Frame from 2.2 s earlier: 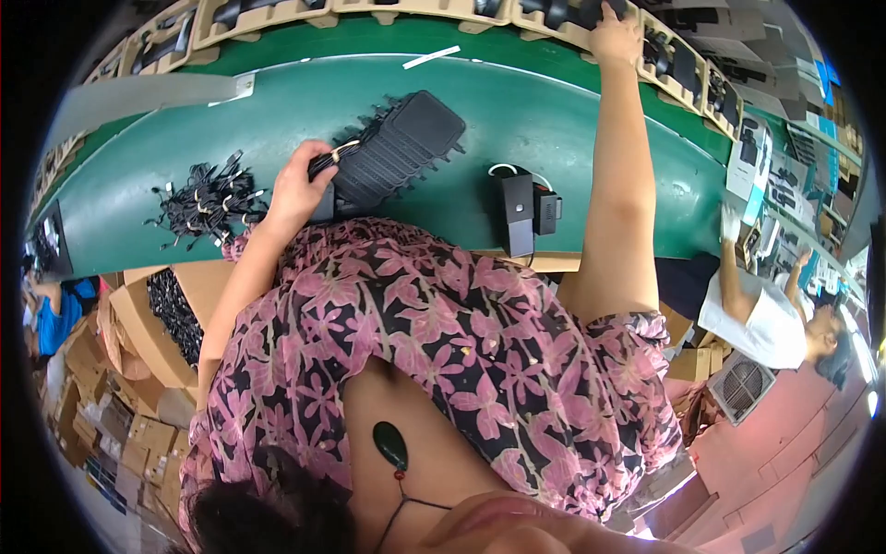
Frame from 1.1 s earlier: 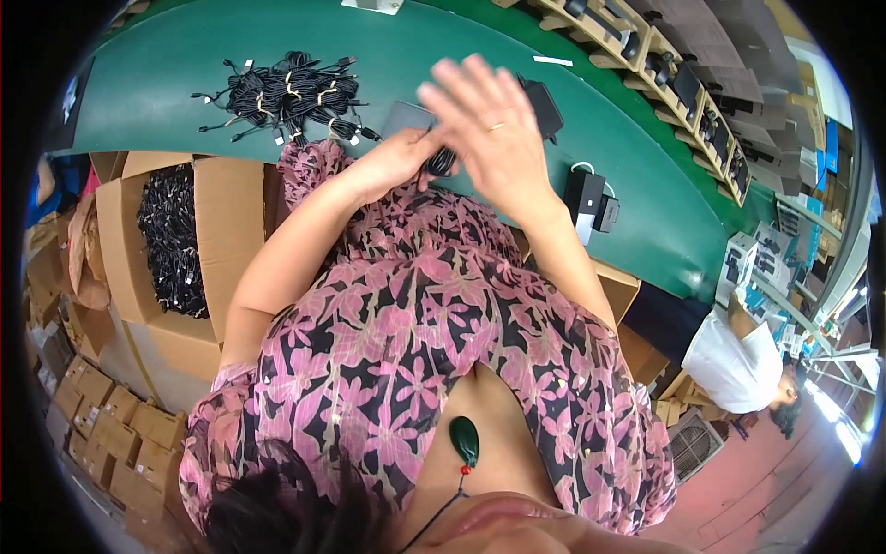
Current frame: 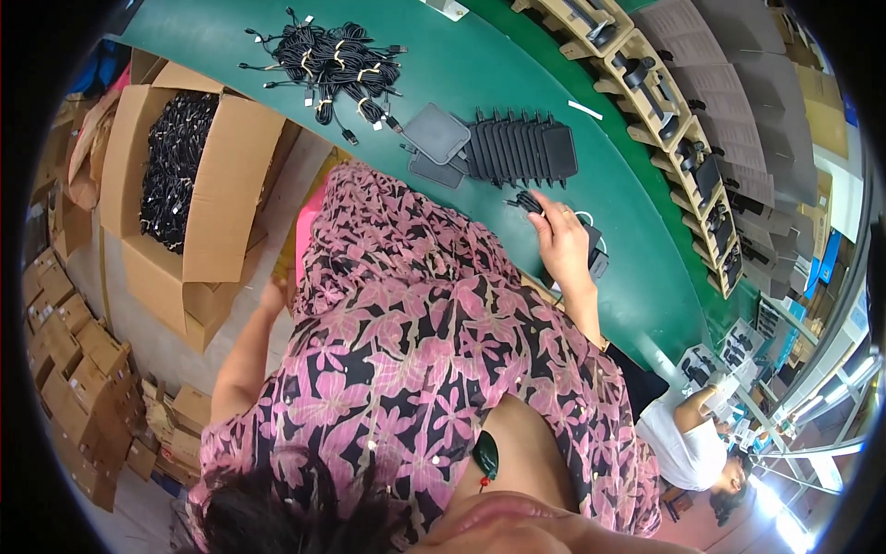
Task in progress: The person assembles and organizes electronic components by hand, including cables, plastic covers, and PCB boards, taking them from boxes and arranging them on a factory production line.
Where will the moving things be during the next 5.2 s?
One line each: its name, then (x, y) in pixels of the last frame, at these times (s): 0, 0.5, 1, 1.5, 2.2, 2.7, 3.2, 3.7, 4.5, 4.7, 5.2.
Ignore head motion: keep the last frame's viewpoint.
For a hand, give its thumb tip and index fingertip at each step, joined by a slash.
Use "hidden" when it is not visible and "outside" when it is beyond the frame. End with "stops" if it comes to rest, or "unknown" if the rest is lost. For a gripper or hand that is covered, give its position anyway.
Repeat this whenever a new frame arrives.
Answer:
coiled black USB cable: (527, 202) (547, 164) (698, 196) (702, 169) (708, 166) hidden hidden hidden hidden hidden hidden
coiled black USB cable: hidden hidden hidden hidden hidden hidden hidden hidden (361, 115) (367, 121) (524, 141)
black square plastic cover: (558, 152) (558, 152) (558, 152) (558, 152) (558, 152) (558, 152) (571, 166) (563, 170) (723, 183) (707, 159) (751, 225)
left hand: (284, 271)/(276, 266) (329, 166)/(328, 162) (402, 176)/(405, 179) (354, 213)/(363, 219) (263, 212)/(253, 209) (392, 210)/(410, 188) (416, 180)/(409, 170) (388, 132)/(384, 121) (357, 104)/(357, 88) (368, 97)/(364, 85) (520, 139)/(515, 114)
right hand: (534, 215)/(539, 192) (552, 188)/(564, 169) (696, 197)/(702, 201) (706, 164)/(712, 177) (701, 171)/(704, 172) (697, 174)/(709, 169) (545, 184)/(589, 177) (557, 184)/(576, 191) (710, 192)/(712, 196) (700, 171)/(706, 177) (520, 148)/(524, 119)

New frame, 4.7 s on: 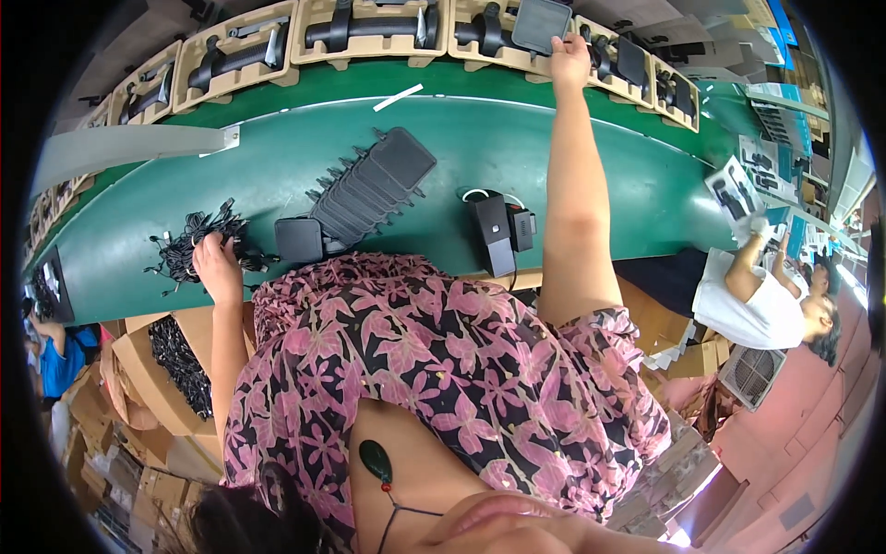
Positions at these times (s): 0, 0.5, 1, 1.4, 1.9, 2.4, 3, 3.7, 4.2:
coiled black USB cable: (241, 253) (314, 204) (381, 169) (396, 195) (392, 264) (592, 51) hidden hidden hidden
black square plastic cover: (540, 25) (628, 68) stops
left hand: (228, 239)/(218, 235) (314, 201)/(298, 185) (351, 215)/(352, 203) (370, 194)/(392, 189) (389, 245)/(396, 262) (299, 291)/(291, 267) (305, 270)/(292, 259) stops
right hand: (550, 39)/(562, 38) (306, 223)/(297, 192) (416, 165)/(416, 154) (391, 221)/(397, 210) (406, 271)/(393, 239) (596, 50)/(593, 49) (578, 36)/(594, 38) (590, 33)/(597, 33) (583, 30)/(571, 35)

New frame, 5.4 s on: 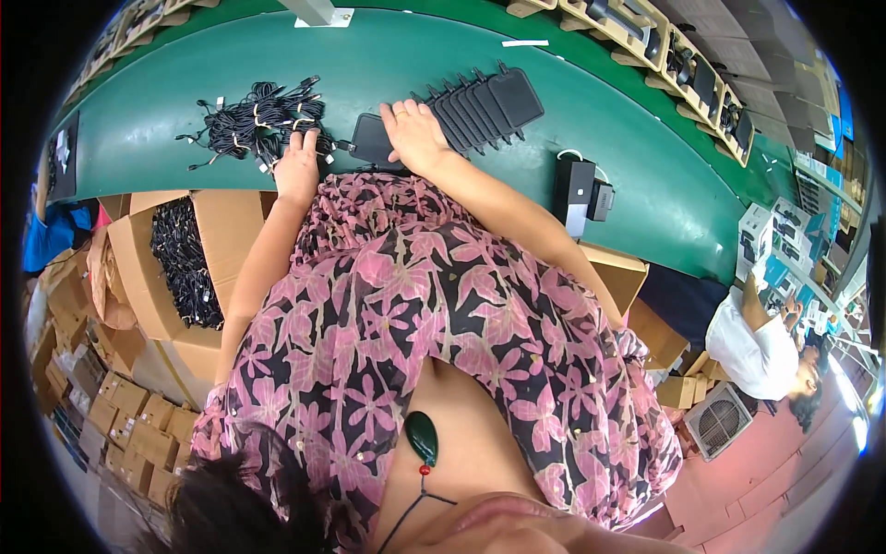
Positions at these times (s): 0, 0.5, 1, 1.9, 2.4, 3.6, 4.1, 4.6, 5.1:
coiled black USB cable: (312, 140) (325, 119) (375, 131) (435, 99) (387, 175) (647, 13) hidden hidden hidden
coiled black USB cable: hidden hidden hidden hidden hidden (348, 144) (341, 150) (347, 133) (354, 127)
black square plastic cover: (375, 138) (456, 93) (651, 42) (665, 34) stops
black square plastic cover: (516, 97) (516, 97) (516, 97) (516, 97) (516, 97) (516, 97) (516, 97) (502, 95) (498, 108)
left hand: (305, 155)/(313, 131) (326, 131)/(321, 112) (370, 144)/(364, 129) (400, 120)/(417, 110) (413, 149)/(414, 168) (338, 159)/(333, 147) (333, 164)/(327, 152) (339, 146)/(334, 134) (344, 140)/(339, 129)
right hand: (389, 151)/(388, 112) (471, 109)/(479, 98) (670, 46)/(674, 43) (450, 113)/(456, 104) (409, 180)/(385, 136) (640, 10)/(651, 21) (636, 20)/(642, 21) (497, 114)/(517, 83) (509, 135)/(500, 100)

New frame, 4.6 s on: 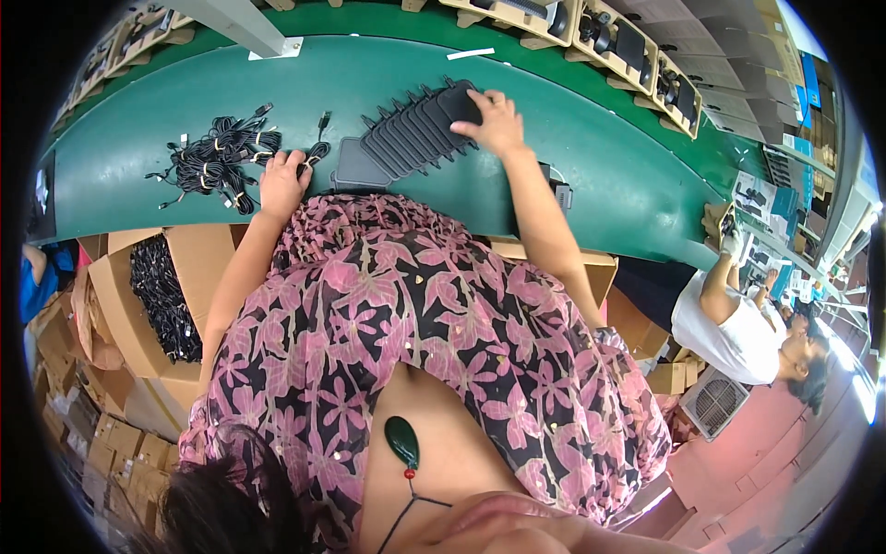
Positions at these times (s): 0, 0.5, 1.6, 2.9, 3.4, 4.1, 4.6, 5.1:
coiled black USB cable: (313, 155) (318, 148) (296, 162) (346, 141) (323, 187) (508, 44) (597, 8) hidden
coiled black USB cable: hidden hidden hidden hidden hidden (201, 147) (292, 134) (321, 143)
black square plastic cover: (461, 108) (459, 120) (596, 17) (628, 29) stops
left hand: (306, 170)/(300, 158) (310, 163)/(304, 152) (295, 176)/(286, 168) (344, 140)/(364, 149) (316, 166)/(324, 178) (226, 159)/(220, 141) (284, 146)/(272, 136) (323, 151)/(306, 149)
right hand: (459, 123)/(477, 91) (473, 143)/(461, 109) outside (355, 140)/(339, 110) (324, 190)/(319, 161) (517, 54)/(522, 35) (608, 5)/(609, 4) outside

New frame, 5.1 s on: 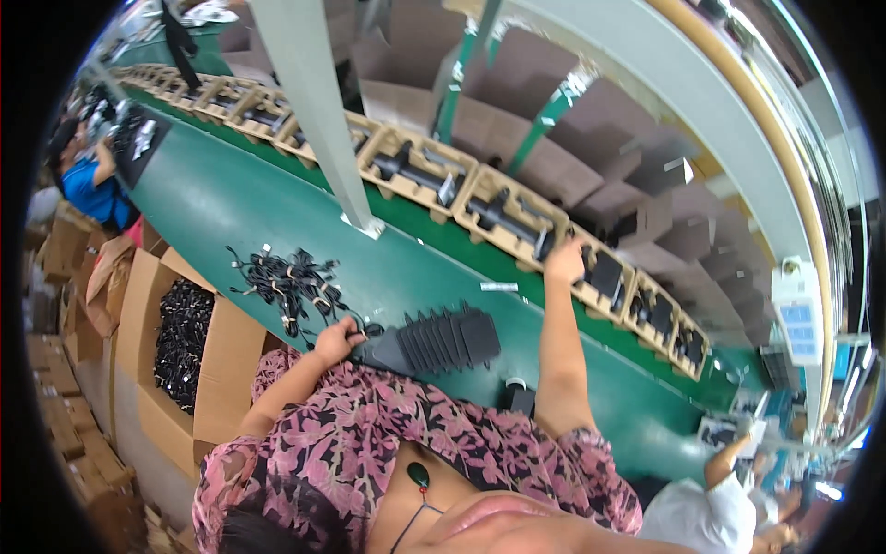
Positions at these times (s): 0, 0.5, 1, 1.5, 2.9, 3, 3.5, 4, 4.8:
coiled black USB cable: (363, 331) (374, 325) (392, 320) (410, 300) (547, 281) (576, 270) (565, 211) (521, 190) hidden
left hand: (362, 338)/(350, 330) (374, 334)/(362, 325) (391, 322)/(384, 308) (388, 303)/(408, 303) (317, 319)/(328, 293) (314, 319)/(325, 293) (302, 315)/(316, 288) (302, 318)/(313, 290) unknown
right hand: (564, 237)/(576, 241) (576, 243)/(590, 244) (435, 306)/(442, 286) (403, 316)/(412, 306) (549, 293)/(558, 285) (577, 282)/(583, 275) (572, 218)/(573, 212) (523, 193)/(537, 195) (535, 201)/(542, 196)

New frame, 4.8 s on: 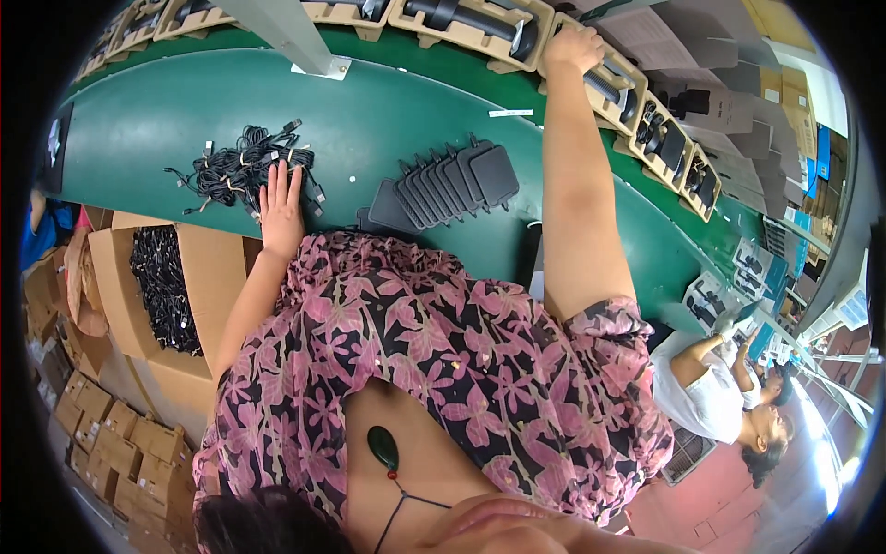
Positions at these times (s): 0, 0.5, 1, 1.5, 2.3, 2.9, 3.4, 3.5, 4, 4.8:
coiled black USB cable: hidden hidden (291, 176) (312, 190) (369, 178) (394, 133) (372, 192) (380, 191) (401, 206) (571, 92)
black square plastic cover: (494, 175) (494, 175) (482, 168) (649, 103) stops
right hand: (562, 38)/(568, 34) (525, 131)/(545, 119) (488, 163)/(509, 159) (646, 105)/(650, 106) (388, 192)/(374, 150) (402, 155)/(410, 153) (379, 203)/(363, 169) (381, 204)/(368, 173) (407, 217)/(400, 202) (575, 70)/(568, 84)

